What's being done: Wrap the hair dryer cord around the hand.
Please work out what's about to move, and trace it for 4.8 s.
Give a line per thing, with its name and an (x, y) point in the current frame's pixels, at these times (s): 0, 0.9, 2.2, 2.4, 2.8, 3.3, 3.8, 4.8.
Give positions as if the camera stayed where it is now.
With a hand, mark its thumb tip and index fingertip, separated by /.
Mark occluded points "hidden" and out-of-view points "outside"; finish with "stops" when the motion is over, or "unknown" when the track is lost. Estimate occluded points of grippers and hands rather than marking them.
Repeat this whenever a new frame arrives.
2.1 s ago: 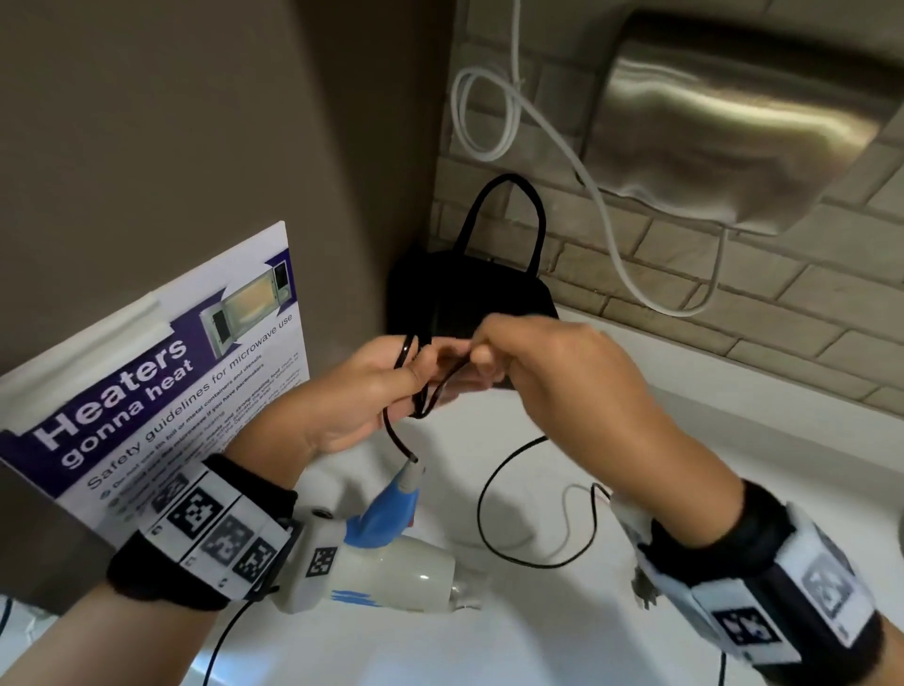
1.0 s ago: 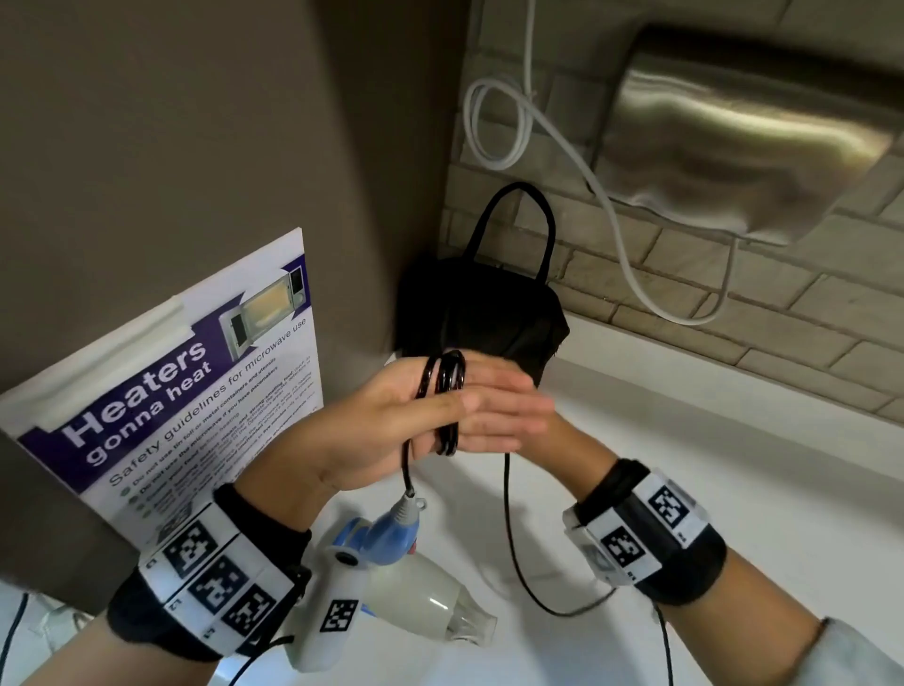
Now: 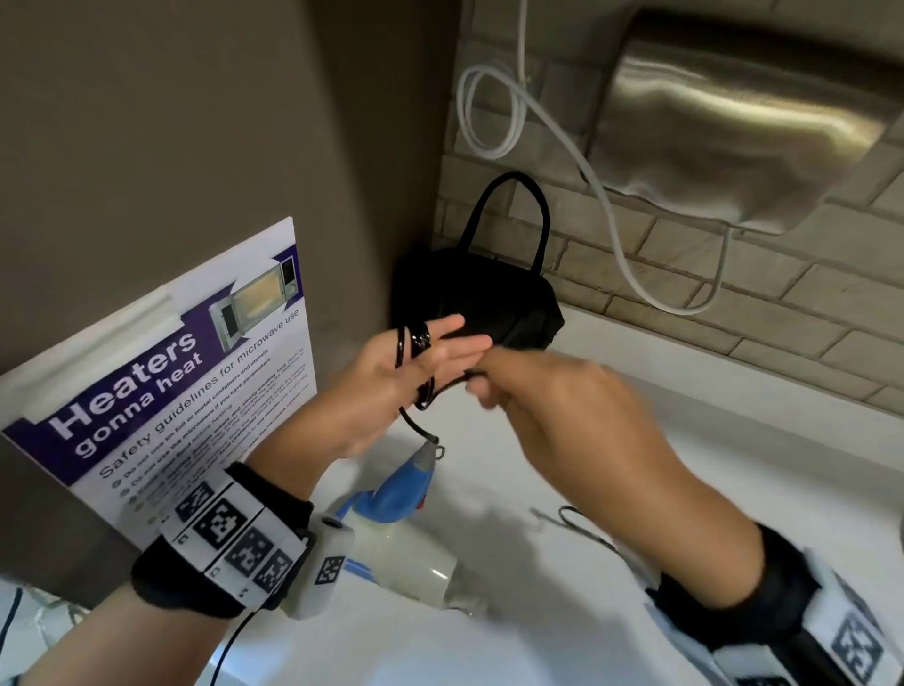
white and blue hair dryer with black cord: (391, 545) (399, 548) (400, 554) (400, 555) (398, 548) (387, 521) (392, 535) (394, 543)
left hand: (444, 351)/(464, 323) (437, 339)/(450, 295) (488, 396)/(536, 413) (476, 376)/(523, 382) (443, 346)/(473, 316) (396, 312)/(413, 289) (439, 352)/(460, 331) (447, 353)/(466, 380)
right hand: (494, 395)/(485, 406) (416, 444)/(436, 469) (472, 312)/(480, 344) (462, 372)/(445, 393) (441, 451)/(443, 464) (509, 475)/(510, 490) (578, 352)/(567, 363) (482, 356)/(497, 381)

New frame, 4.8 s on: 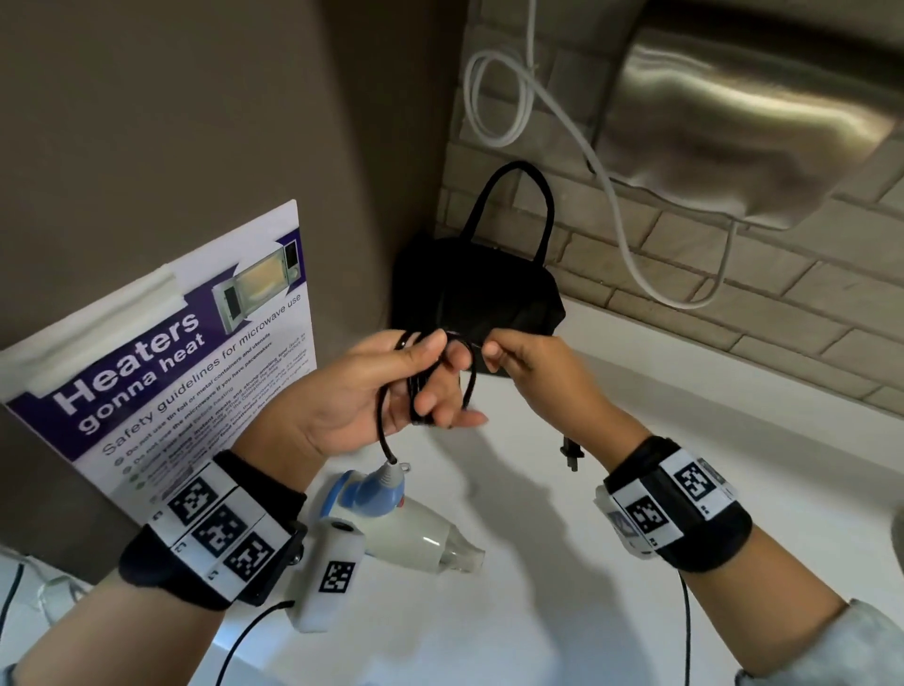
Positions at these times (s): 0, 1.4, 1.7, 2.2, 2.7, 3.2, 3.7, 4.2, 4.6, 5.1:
white and blue hair dryer with black cord: (393, 526) (398, 520) (406, 525) (402, 524) (401, 522) (401, 520) (410, 517) (407, 509) stops
left hand: (449, 339)/(468, 367) (483, 310)/(441, 367) (491, 316)/(453, 377) (473, 305)/(446, 374) (467, 308)/(443, 382) (465, 345)/(481, 382) (458, 336)/(482, 378) (417, 323)/(421, 360) (423, 329)/(425, 364) (436, 338)/(440, 374)
right hand: (483, 345)/(498, 370) (492, 342)/(448, 362) (470, 340)/(470, 371) (475, 349)/(469, 384) (481, 333)/(472, 380) (487, 333)/(486, 378) (506, 330)/(494, 357) (531, 389)/(522, 420) (558, 419)/(536, 428) (504, 344)/(486, 339)

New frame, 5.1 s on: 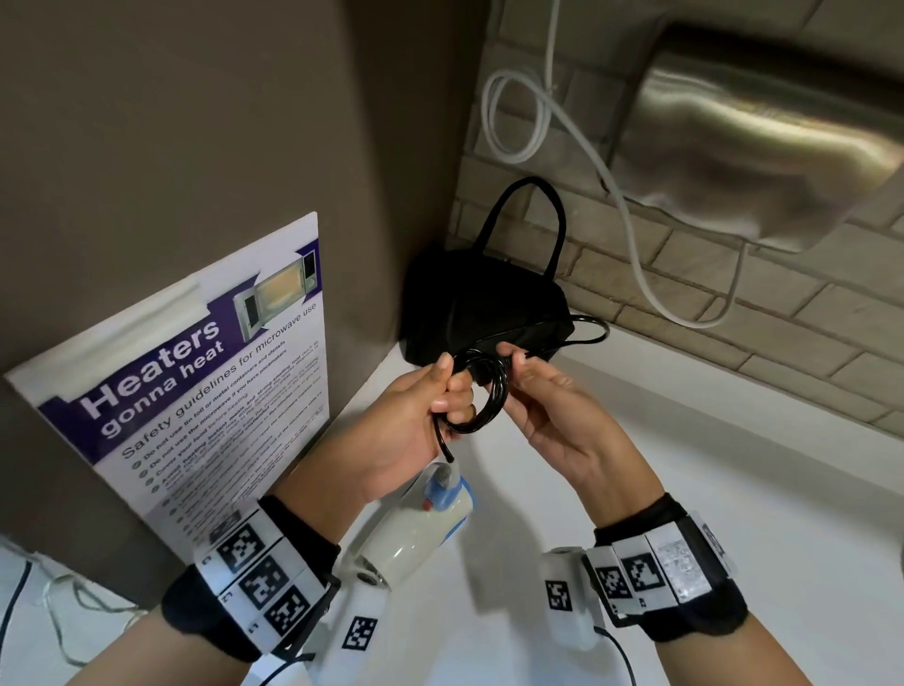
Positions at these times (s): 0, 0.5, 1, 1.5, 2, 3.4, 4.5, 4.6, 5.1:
white and blue hair dryer with black cord: (421, 521) (422, 530) (429, 529) (430, 526) (421, 511) (427, 528) (433, 529) stops
left hand: (449, 351)/(453, 387) (460, 355)/(470, 396) (467, 356)/(505, 375) (449, 352)/(475, 386) (422, 338)/(434, 363) (449, 360)/(476, 369) (447, 372)/(480, 391) (449, 373)/(481, 389) (457, 368)/(476, 380)
right hand: (515, 358)/(498, 353) (505, 379)/(484, 364) (490, 386)/(481, 379) (492, 419)/(489, 352) (554, 500)/(534, 469) (555, 413)/(543, 413) (483, 425)/(478, 408) (482, 424)/(481, 412) (479, 406)/(456, 397)

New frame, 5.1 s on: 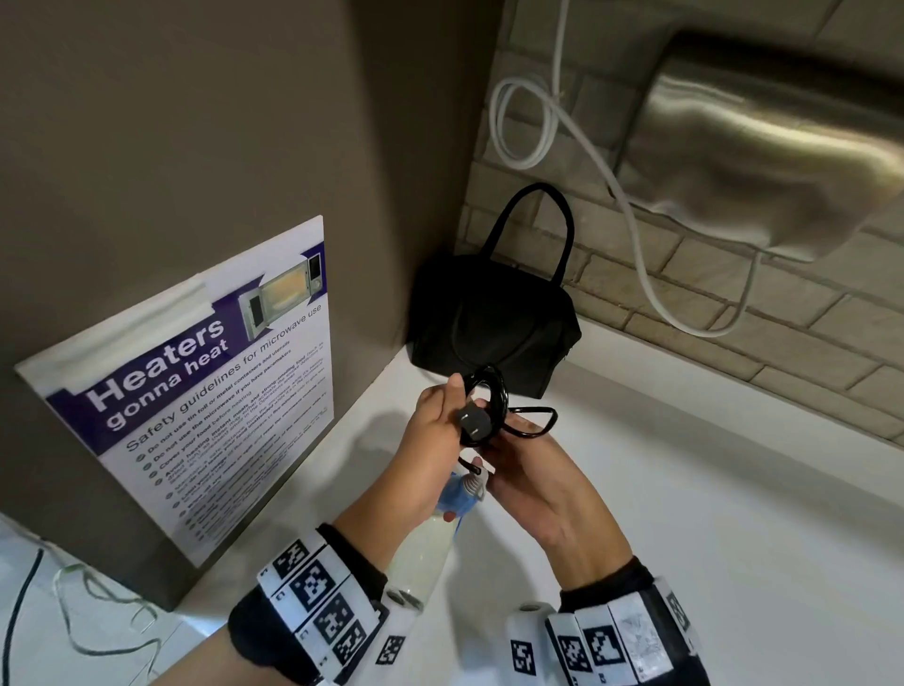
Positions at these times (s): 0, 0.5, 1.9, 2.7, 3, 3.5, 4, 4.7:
left hand: (458, 372)/(477, 384) (463, 367)/(496, 395) (414, 341)/(429, 345) (458, 358)/(467, 363) (466, 360)/(485, 369) (468, 362)/(488, 370) (458, 358)/(476, 378) (477, 365)/(498, 368)
right hand: (479, 410)/(456, 401) (463, 450)/(458, 433) (509, 492)/(480, 523) (520, 472)/(504, 483) (523, 434)/(499, 431) (504, 421)/(489, 406) (482, 429)/(468, 413) (480, 407)/(449, 403)

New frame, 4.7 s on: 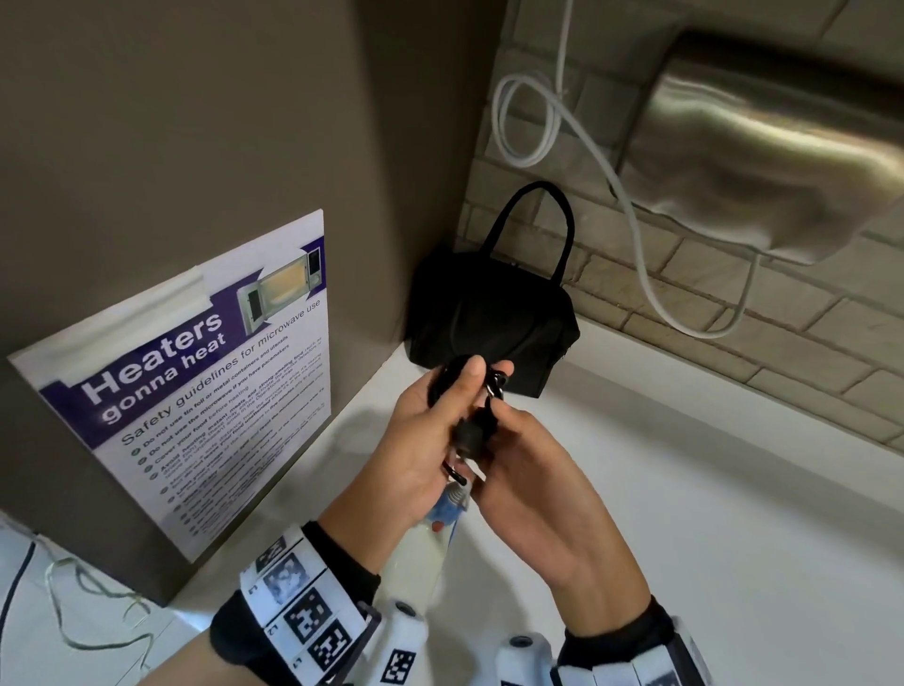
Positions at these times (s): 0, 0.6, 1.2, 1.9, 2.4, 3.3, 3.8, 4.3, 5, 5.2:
white and blue hair dryer with black cord: (424, 552) (419, 536) (413, 531) (421, 522) (416, 524) (436, 534) (434, 534) (428, 547) (425, 546) (420, 542)
left hand: (477, 363)/(498, 366) (440, 349)/(456, 349) (463, 350)/(465, 346) (454, 342)/(463, 342) (435, 330)/(450, 331) (485, 361)/(497, 398) (463, 352)/(481, 382) (478, 378)/(503, 404) (491, 381)/(510, 385) (488, 353)/(526, 385)
right hand: (479, 405)/(448, 401) (475, 478)/(451, 434) (462, 521)/(439, 482) (484, 465)/(463, 503) (478, 485)/(466, 505) (488, 447)/(471, 417) (487, 454)/(469, 419) (488, 438)/(489, 403) (470, 423)/(475, 398) (480, 395)/(487, 379)

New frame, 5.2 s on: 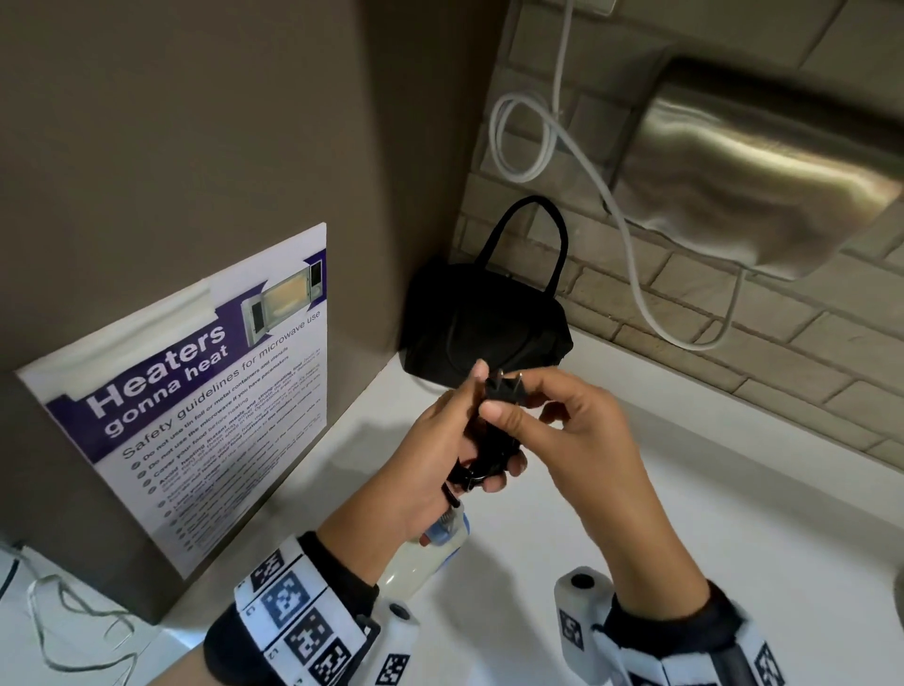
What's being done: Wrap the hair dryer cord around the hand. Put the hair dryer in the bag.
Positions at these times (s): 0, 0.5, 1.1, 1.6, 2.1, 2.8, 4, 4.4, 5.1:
white and blue hair dryer with black cord: (425, 554) (421, 549) (427, 551) (428, 566) (440, 550) (508, 634) (500, 624) stops
black handbag: (486, 322) (486, 322) (486, 322) (486, 322) (486, 322) (486, 322) (486, 322) (479, 331) (404, 482)
left hand: (490, 365)/(526, 396) (483, 373)/(526, 408) (468, 381)/(523, 421) (459, 376)/(514, 408) (460, 502)/(461, 463) (521, 559)/(519, 550) (422, 507)/(421, 489) (390, 511)/(399, 490) (362, 439)/(383, 424)
right hand: (482, 406)/(490, 391) (487, 366)/(482, 379) (498, 386)/(487, 390) (495, 419)/(488, 418) (554, 382)/(548, 381) (575, 521)/(563, 523) (471, 414)/(476, 376) (501, 342)/(509, 307) (461, 452)/(441, 444)

